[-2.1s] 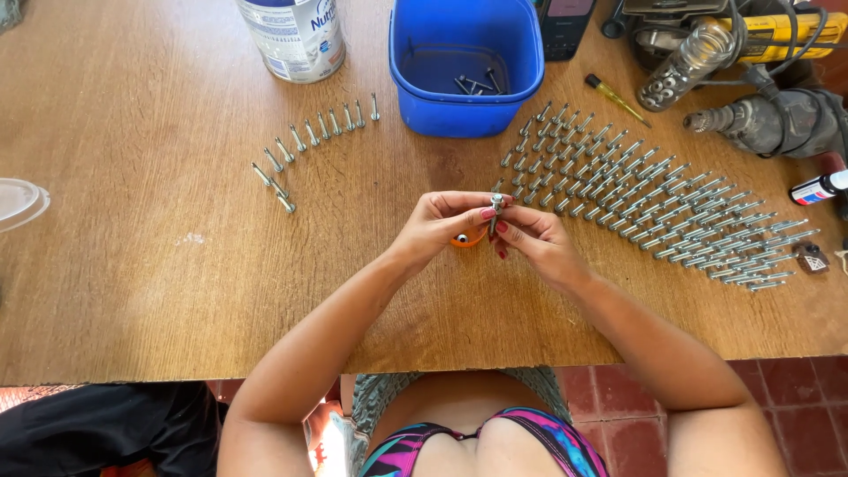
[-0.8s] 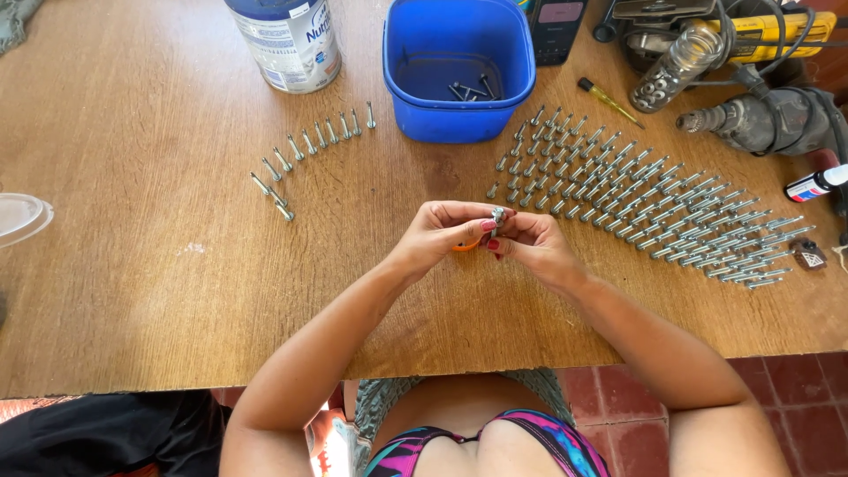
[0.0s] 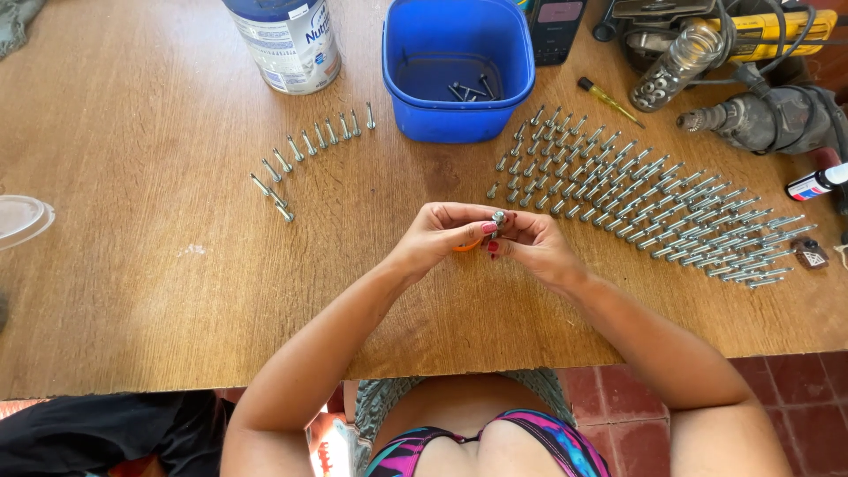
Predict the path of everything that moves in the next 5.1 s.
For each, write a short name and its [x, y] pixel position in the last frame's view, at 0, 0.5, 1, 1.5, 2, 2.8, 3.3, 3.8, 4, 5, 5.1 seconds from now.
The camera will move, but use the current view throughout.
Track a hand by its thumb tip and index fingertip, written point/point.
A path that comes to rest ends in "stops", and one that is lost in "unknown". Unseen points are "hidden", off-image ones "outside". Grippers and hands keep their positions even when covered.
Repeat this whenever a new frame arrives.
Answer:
left hand: [497, 230]/[504, 214] [487, 221]/[496, 207] [490, 221]/[501, 209] [493, 225]/[502, 212] [486, 219]/[495, 205] [486, 217]/[496, 207] [484, 216]/[495, 207] [487, 220]/[496, 206] [487, 220]/[496, 207] [484, 213]/[501, 204] [482, 214]/[500, 204]

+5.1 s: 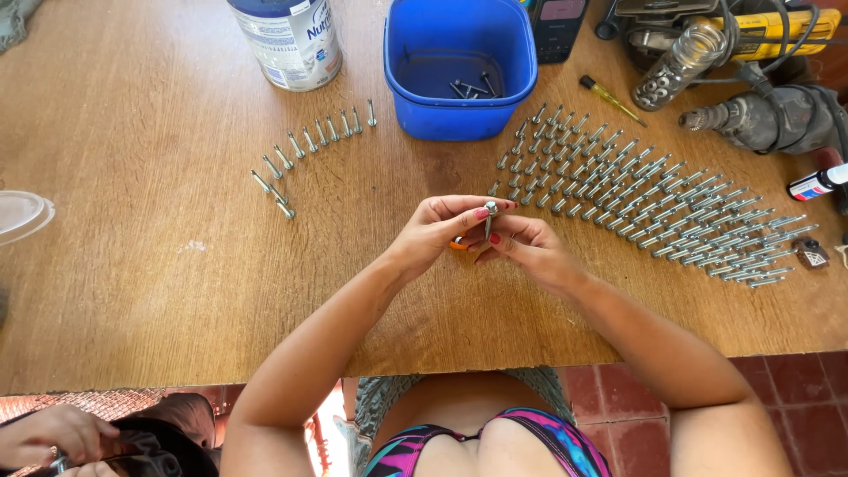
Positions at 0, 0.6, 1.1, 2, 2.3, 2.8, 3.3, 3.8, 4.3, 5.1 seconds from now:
silver screw with washer: [489, 220] [493, 230] [501, 203] [465, 85] hidden hidden hidden hidden hidden hidden
silver hex-head screw: [285, 209] [285, 209] [285, 209] [285, 209] [285, 209] [285, 214] [381, 147] [496, 176] [484, 190] [485, 195]
small black rubber washer: hidden hidden [449, 222] hidden hidden hidden [474, 199] [459, 183] [469, 185] [471, 193]
left hand: [484, 213]/[502, 203] [490, 221]/[506, 214] [452, 194]/[451, 189] [424, 220]/[432, 227] [431, 221]/[438, 223] [455, 220]/[449, 213] [476, 212]/[481, 192] [460, 193]/[458, 172] [465, 190]/[466, 171] [472, 200]/[470, 178]
right hand: [489, 235]/[474, 233] [483, 255]/[485, 249] [495, 222]/[490, 218] [468, 80]/[461, 81] [347, 123]/[342, 115] [289, 218]/[286, 208] [388, 134]/[388, 126] [498, 191]/[499, 169] [500, 194]/[497, 187] [502, 194]/[500, 191]

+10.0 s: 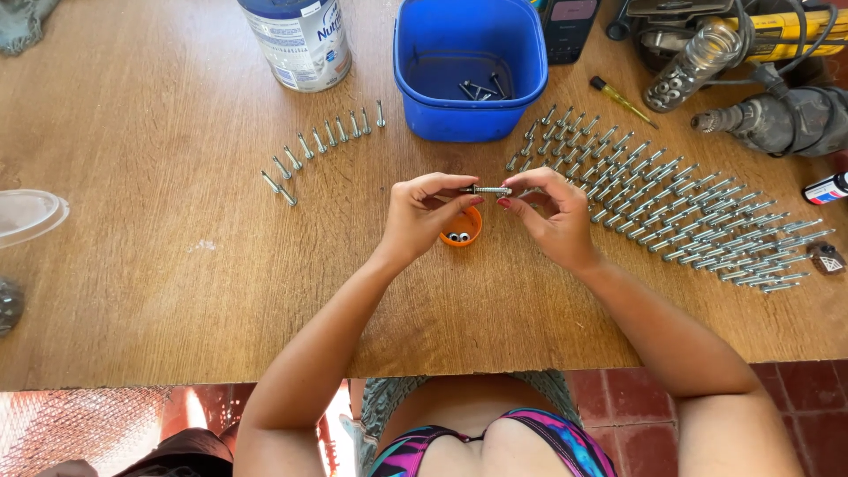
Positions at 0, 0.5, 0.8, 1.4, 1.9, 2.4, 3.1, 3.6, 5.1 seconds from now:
silver hex-head screw: [488, 189] [492, 200] [490, 192] [486, 199] [485, 194] [486, 200] [487, 198] [493, 206] [485, 200]
small black rubber washer: [473, 189] [481, 200] [477, 194] [478, 198] [475, 192] [477, 199] [478, 198] [484, 205] [478, 199]
left hand: [478, 201]/[476, 181] [485, 211]/[484, 190] [481, 205]/[479, 184] [481, 208]/[480, 188] [479, 204]/[476, 183] [483, 210]/[481, 188] [481, 209]/[478, 187] [491, 215]/[488, 193] [484, 211]/[482, 189]
right hand: [502, 198]/[506, 180] [513, 190]/[511, 221] [512, 192]/[501, 191] [509, 192]/[505, 199] [500, 199]/[506, 177] [508, 195]/[503, 205] [500, 199]/[504, 188] [513, 192]/[514, 232] [499, 201]/[505, 190]

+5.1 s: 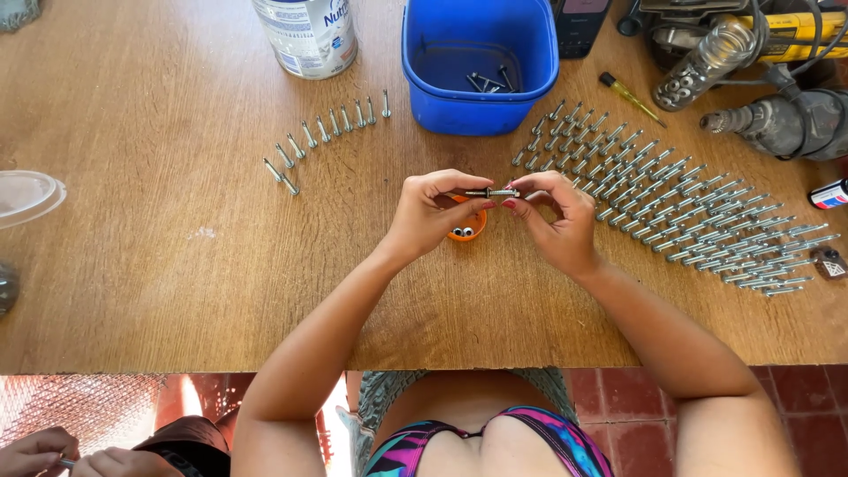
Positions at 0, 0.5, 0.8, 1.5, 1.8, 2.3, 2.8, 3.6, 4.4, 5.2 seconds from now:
left hand: [492, 205]/[490, 182] [497, 214]/[500, 194] [490, 203]/[490, 182] [495, 212]/[497, 193] [492, 204]/[492, 184] [494, 210]/[495, 188] [491, 203]/[489, 182] [497, 213]/[501, 194] [500, 217]/[500, 197] [495, 212]/[494, 189]
right hand: [507, 195]/[513, 184] [520, 187]/[522, 227] [511, 194]/[506, 190] [511, 189]/[512, 222] [515, 190]/[503, 190] [512, 194]/[509, 198] [510, 196]/[504, 187] [516, 190]/[518, 237] [515, 195]/[515, 231] [511, 196]/[508, 193]

